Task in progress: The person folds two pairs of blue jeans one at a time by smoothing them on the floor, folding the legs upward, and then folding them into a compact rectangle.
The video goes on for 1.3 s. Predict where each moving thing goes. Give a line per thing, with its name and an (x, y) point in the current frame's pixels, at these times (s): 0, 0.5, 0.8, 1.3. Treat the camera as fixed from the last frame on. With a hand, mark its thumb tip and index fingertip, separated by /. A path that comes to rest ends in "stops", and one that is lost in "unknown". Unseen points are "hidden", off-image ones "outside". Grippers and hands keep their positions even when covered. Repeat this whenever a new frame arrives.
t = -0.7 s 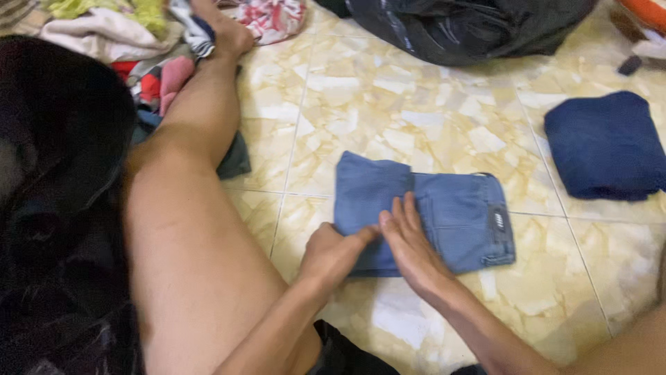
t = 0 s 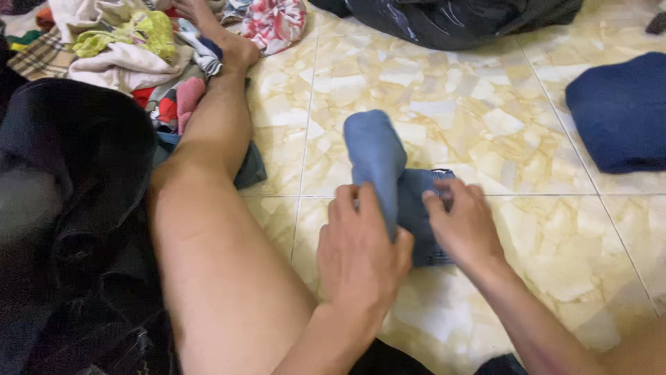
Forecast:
light blue jeans: (395, 198) (420, 198) (412, 202) (406, 222)
left hand: (399, 236)/(376, 210) (476, 253)/(452, 183) (468, 262)/(453, 198) (416, 292)/(424, 254)
right hand: (432, 199)/(434, 190) (446, 174)/(470, 159) (425, 173)/(462, 132) (438, 213)/(461, 194)

